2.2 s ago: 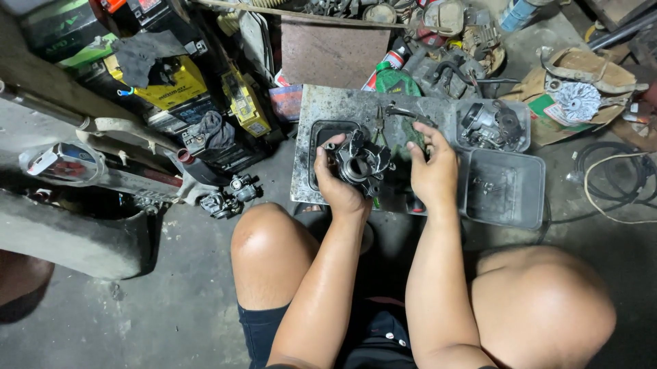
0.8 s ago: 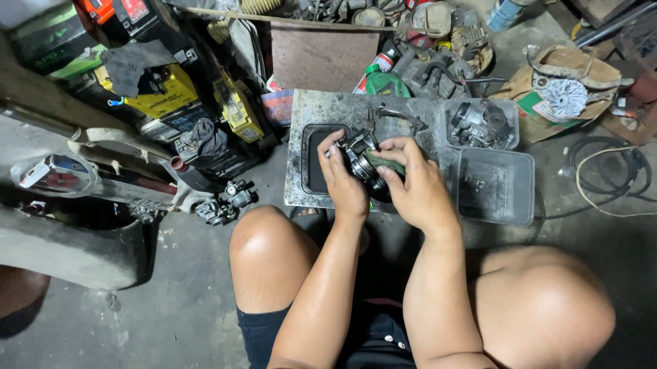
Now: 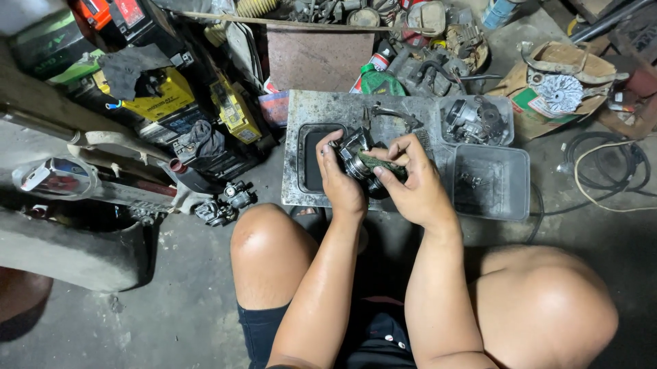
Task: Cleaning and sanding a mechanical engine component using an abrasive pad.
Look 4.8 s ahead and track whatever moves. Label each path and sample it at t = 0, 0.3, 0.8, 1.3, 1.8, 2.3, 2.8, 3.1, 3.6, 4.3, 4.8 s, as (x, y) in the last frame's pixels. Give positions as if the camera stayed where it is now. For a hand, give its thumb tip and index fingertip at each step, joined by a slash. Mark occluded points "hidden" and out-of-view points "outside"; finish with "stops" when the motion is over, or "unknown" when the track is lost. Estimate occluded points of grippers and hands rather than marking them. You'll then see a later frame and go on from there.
metal carburetor body: (358, 160) (356, 160) (357, 165) (361, 167) (361, 166) (367, 168) (367, 162) (385, 162) (399, 159) (412, 158) (425, 165)
dark green rag: (382, 165) (379, 164) (409, 136) hidden hidden hidden hidden hidden (391, 192) stops
left hand: (327, 147)/(341, 134) (321, 147)/(337, 134) (308, 152)/(335, 133) (314, 152)/(343, 133) (311, 152)/(343, 135) (318, 150)/(346, 135) (333, 144)/(349, 127) (359, 148)/(378, 130) (360, 138)/(358, 152) (380, 145)/(388, 130) (402, 158)/(401, 128)
right hand: (377, 169)/(390, 158) (386, 166)/(392, 165) (422, 134)/(428, 130) (400, 144)/(402, 148) (368, 189)/(371, 134) (373, 184)/(372, 143) (389, 156)/(379, 138) (389, 153)/(380, 136) (417, 140)/(404, 126) (438, 139)/(411, 134) (447, 141)/(416, 134)

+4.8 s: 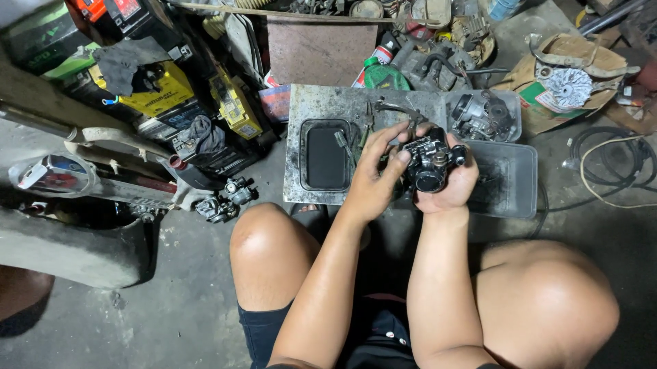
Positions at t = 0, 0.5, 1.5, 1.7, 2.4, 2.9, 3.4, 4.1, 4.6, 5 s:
metal carburetor body: (429, 161) (418, 158) (388, 151) (388, 146) (385, 152) (383, 160) (400, 167) (418, 178) (411, 165) (426, 164)
left hand: (406, 154)/(405, 123) (390, 147)/(395, 122) (392, 143)/(386, 133) (367, 139)/(357, 116) (336, 128)/(384, 129) (343, 152)/(379, 146) (367, 160)/(404, 139) (396, 192)/(426, 148) (383, 188)/(414, 141) (429, 191)/(432, 140)
right hand: (452, 136)/(420, 129) (444, 136)/(417, 130) (404, 137)/(399, 126) (405, 138)/(402, 123) (368, 169)/(408, 121) (400, 142)/(394, 134) (420, 170)/(420, 151) (419, 163)/(422, 140) (472, 135)/(447, 117) (452, 146)/(439, 126)

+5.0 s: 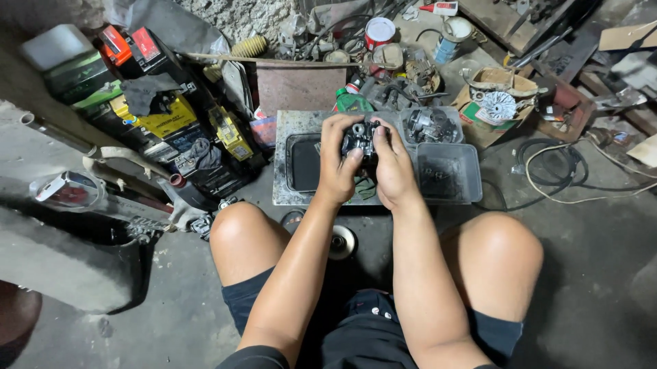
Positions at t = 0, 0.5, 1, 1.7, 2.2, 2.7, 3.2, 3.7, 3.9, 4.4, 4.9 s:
metal carburetor body: (362, 141) (356, 158) (342, 175) (336, 178) (335, 174) (333, 171) (331, 168) (317, 168) stops
dark gray abrasive block: hidden hidden (389, 162) (389, 162) (387, 166) (388, 154) (380, 139) (324, 151) (323, 157) (322, 150) (322, 151)
left hand: (360, 152)/(363, 120) (345, 140)/(348, 141) (326, 152)/(341, 161) (318, 157)/(331, 163) (316, 151)/(329, 157) (315, 151)/(326, 156) (311, 149)/(323, 153) (299, 152)/(309, 156) (291, 155)/(304, 157) (303, 157)/(316, 160) (300, 157)/(311, 159)
right hand: (381, 128)/(373, 118) (366, 146)/(371, 129) (341, 163)/(347, 152) (382, 172)/(389, 166) (395, 184)/(398, 176) (389, 172)/(399, 166) (361, 157)/(380, 166) (337, 169)/(338, 156) (333, 174)/(335, 163) stops

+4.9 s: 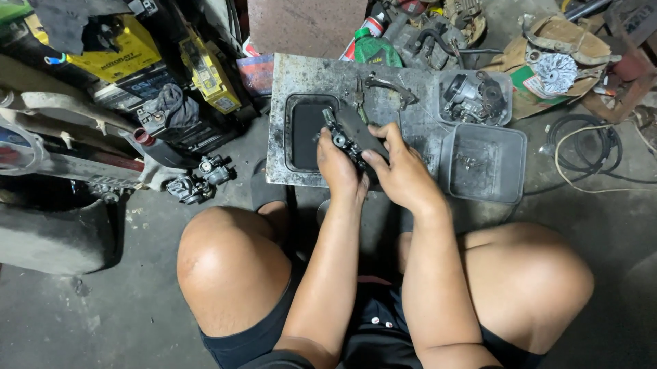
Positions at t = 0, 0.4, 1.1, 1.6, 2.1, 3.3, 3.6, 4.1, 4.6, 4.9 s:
metal carburetor body: (345, 142) (345, 142) (348, 139) (362, 139) (367, 143) (358, 129) (363, 127) (375, 124) stops
dark green rag: (384, 171) (384, 171) (384, 171) (384, 171) (384, 171) (387, 158) (403, 152) (399, 145) stops
dark gray abrasive block: (359, 129) (361, 126) (363, 127) (418, 109) (426, 137) (424, 126) hidden hidden hidden hidden
left hand: (322, 126)/(336, 129) (324, 125)/(337, 128) (325, 121)/(335, 125) (338, 118)/(346, 123) (345, 117)/(352, 127) (332, 107)/(343, 112) (342, 109)/(348, 119) (367, 106)/(366, 102) (368, 110)/(371, 124) (358, 113)/(368, 116)
right hand: (366, 154)/(371, 136) (363, 147)/(371, 131) (363, 149)/(372, 128) (408, 131)/(425, 116) (413, 155)/(433, 150) (394, 151)/(400, 150) (402, 131)/(407, 129) (392, 117)/(409, 112) (390, 146)/(399, 119) (390, 143)/(388, 127)

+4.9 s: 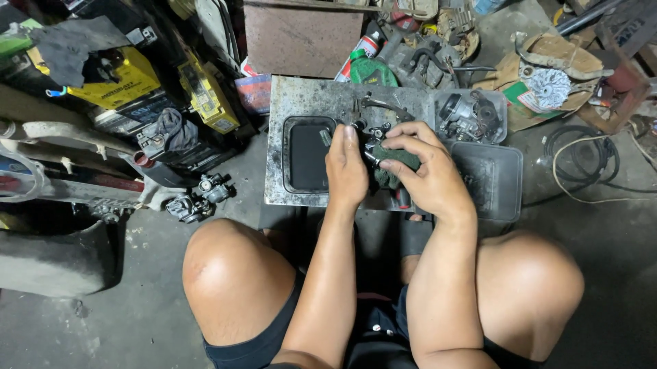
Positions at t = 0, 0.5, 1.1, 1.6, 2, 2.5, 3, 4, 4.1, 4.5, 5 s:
metal carburetor body: (370, 145) (371, 145) (371, 151) (368, 146) (371, 155) (377, 155) (386, 167) (385, 168) (383, 167) (393, 168) (380, 163)
dark green rag: (393, 163) (398, 160) (395, 165) (400, 161) (398, 160) (402, 160) (415, 165) (408, 183) (406, 184) (407, 192) (394, 177)
left hand: (349, 133)/(359, 134) (342, 132)/(364, 141) (335, 135)/(364, 142) (328, 135)/(355, 140) (344, 138)/(366, 144) (347, 140)/(370, 149) (363, 142)/(377, 147) (347, 138)/(374, 153) (348, 138)/(377, 152) (397, 155)/(390, 152) (363, 137)/(370, 151)
right hand: (381, 162)/(379, 146) (394, 145)/(402, 135) (380, 169)/(376, 153) (415, 136)/(416, 126) (386, 156)/(386, 134) (406, 136)/(407, 123) (401, 157)/(406, 137) (433, 137)/(400, 152) (431, 134)/(399, 153) (442, 130)/(411, 149) (411, 131)/(395, 133)

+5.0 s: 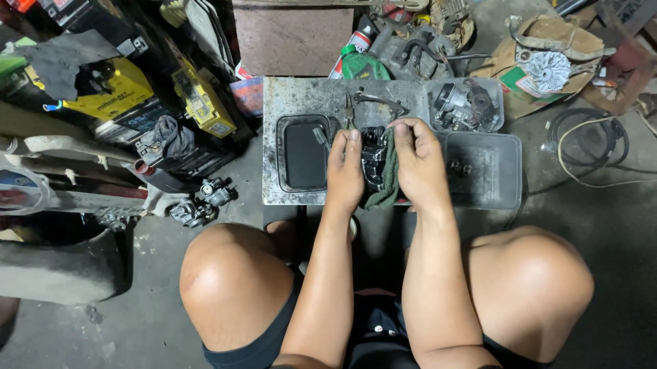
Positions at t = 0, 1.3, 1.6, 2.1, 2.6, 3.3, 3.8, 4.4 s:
metal carburetor body: (374, 158) (357, 153) (365, 154) (359, 157) (348, 156) (333, 160) (327, 160) (328, 167)
dark green rag: (388, 171) (390, 165) (393, 170) (388, 172) (379, 172) (394, 158) (392, 148) (375, 177)
left hand: (356, 133)/(364, 146) (315, 134)/(345, 135) (322, 135)/(355, 134) (316, 135)/(356, 133) (312, 145)/(343, 140) (287, 153)/(321, 143) (283, 153)/(319, 144) (280, 149)/(324, 141)
right hand: (402, 124)/(387, 128) (368, 178)/(384, 138) (373, 180)/(384, 139) (366, 184)/(383, 143) (359, 188)/(375, 155) (388, 145)/(403, 125) (402, 134)/(404, 118) (370, 131)/(381, 132)

